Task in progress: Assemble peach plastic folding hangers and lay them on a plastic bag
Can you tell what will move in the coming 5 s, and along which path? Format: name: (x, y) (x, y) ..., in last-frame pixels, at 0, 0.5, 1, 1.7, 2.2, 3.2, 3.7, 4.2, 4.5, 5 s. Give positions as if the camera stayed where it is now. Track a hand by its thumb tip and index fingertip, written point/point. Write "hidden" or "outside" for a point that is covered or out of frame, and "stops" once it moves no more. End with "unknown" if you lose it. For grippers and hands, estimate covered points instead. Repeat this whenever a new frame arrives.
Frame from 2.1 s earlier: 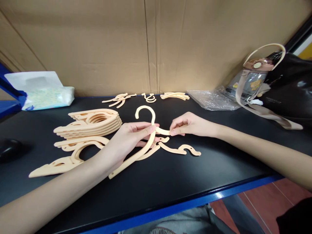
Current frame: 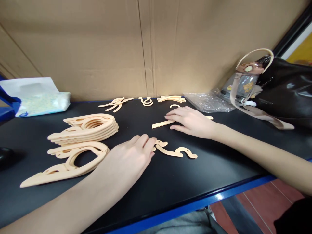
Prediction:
peach folding hanger body with hook: (171, 121) (183, 116) (184, 116) (183, 116) (183, 121) (186, 124) stops
peach curved hanger end piece: (158, 144) (156, 148) (153, 152) (162, 151) (155, 143) (159, 151) (160, 153) stops
left hand: (147, 150)/(152, 143) (140, 145)/(155, 136) (153, 153)/(147, 155) (150, 155)/(153, 162) (155, 145)/(148, 154) (156, 154)/(146, 162) (157, 156)/(148, 164) (158, 156)/(150, 165) stops
right hand: (171, 125)/(167, 118) (166, 140)/(162, 134) (165, 143)/(162, 139) (165, 134)/(164, 134) (167, 144)/(165, 143) (165, 155)/(164, 153) (165, 156)/(164, 154) (165, 157)/(165, 155) stops

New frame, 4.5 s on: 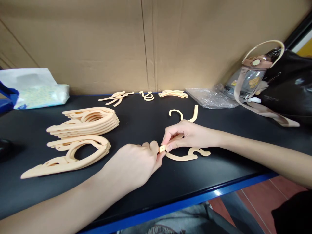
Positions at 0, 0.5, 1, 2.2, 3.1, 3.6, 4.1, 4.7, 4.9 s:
peach folding hanger body with hook: (187, 121) (187, 121) (185, 132) (172, 134) (144, 147) (144, 147) (144, 147) (134, 133) (135, 132)
peach curved hanger end piece: (161, 149) (161, 150) (124, 137) hidden (139, 123) (139, 123) (139, 123) (137, 117) (137, 116)
peach curved hanger end piece: (190, 155) (190, 155) (190, 155) (190, 155) (190, 155) (190, 155) (190, 156) (188, 128) (188, 127)
left hand: (158, 151)/(150, 159) (159, 152)/(151, 158) (156, 151)/(158, 151) (135, 139)/(147, 134) unknown
right hand: (166, 153)/(166, 150) (166, 153)/(165, 151) (188, 135)/(183, 129) (173, 139)/(170, 131) unknown

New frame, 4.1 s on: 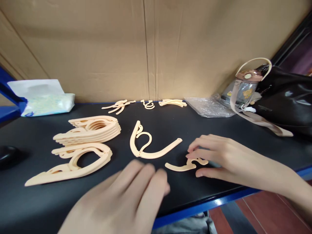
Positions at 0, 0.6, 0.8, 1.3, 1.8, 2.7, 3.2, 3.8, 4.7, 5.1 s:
peach folding hanger body with hook: (143, 155) (135, 140) (136, 139) (138, 141) (132, 142) (131, 145) (130, 146) (130, 146) (132, 146) (164, 143)
peach curved hanger end piece: (139, 130) (138, 124) (138, 123) (137, 121) (140, 120) (139, 120) (134, 118) (135, 119) (133, 122) hidden
peach curved hanger end piece: (189, 164) (187, 137) (187, 136) (182, 134) (188, 141) (187, 145) (183, 146) (183, 147) (189, 144) (188, 126)
left hand: (150, 175)/(162, 170) (163, 153)/(168, 152) (167, 156)/(165, 156) (170, 155)/(174, 157) (175, 152)/(172, 146) (174, 150)/(176, 149) (174, 151)/(174, 149) (175, 152)/(171, 153) (173, 153)/(174, 153) (163, 141)/(165, 137)
right hand: (198, 170)/(192, 165) (184, 130)/(185, 129) (182, 137)/(185, 134) (181, 135)/(184, 137) (188, 145)/(187, 148) (183, 152)/(179, 146) (183, 152)/(178, 149) (182, 154)/(178, 152) (186, 152)/(177, 146) (197, 132)/(192, 138)

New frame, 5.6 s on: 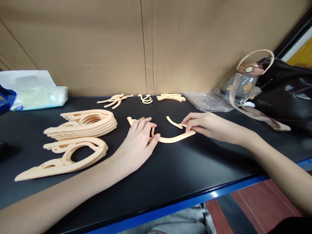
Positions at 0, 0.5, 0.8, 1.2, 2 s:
peach folding hanger body with hook: (161, 139) (159, 144) (165, 151) (170, 143) (167, 143)
left hand: (158, 134)/(156, 130) (148, 135)/(158, 132) (148, 140)/(163, 129) (158, 142)/(170, 132) (162, 152)/(165, 129)
right hand: (193, 128)/(190, 136) (188, 133)/(178, 130) (183, 129)/(176, 122) (175, 138)/(170, 128) (178, 150)/(167, 130)

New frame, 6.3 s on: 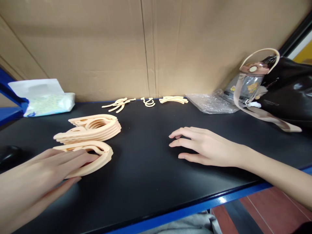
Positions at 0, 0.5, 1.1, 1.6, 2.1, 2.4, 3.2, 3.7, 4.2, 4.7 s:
pair of peach hanger end pieces: (119, 104) (119, 104) (119, 104) (119, 104) (117, 104) (117, 104) (123, 103) (120, 105) (134, 117) (169, 145)
right hand: (181, 156)/(172, 147) (181, 156)/(172, 148) (181, 155)/(172, 147) (159, 122)/(150, 112) (125, 100)/(119, 98) (124, 102)/(121, 102) (133, 97)/(130, 99) (132, 102)/(128, 104) unknown

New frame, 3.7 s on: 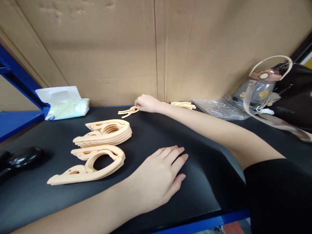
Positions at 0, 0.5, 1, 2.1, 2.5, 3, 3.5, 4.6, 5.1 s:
pair of peach hanger end pieces: (132, 110) (147, 122) (186, 152) (185, 157) (186, 156) (190, 157) (187, 158) (191, 158) (192, 157)
peach hanger hook: (158, 107) (158, 107) (158, 107) (149, 102) (181, 141) (188, 145) stops
pair of peach hanger arms: (183, 105) (183, 105) (183, 105) (183, 105) (183, 105) (181, 104) (178, 105) (181, 131) (178, 131)
left hand: (184, 175)/(189, 156) (184, 175)/(188, 157) (182, 160)/(178, 138) (176, 160)/(175, 164) (176, 158)/(178, 139) (176, 159)/(176, 145) (176, 160)/(176, 145) (176, 157)/(177, 159) (176, 157)/(177, 157)

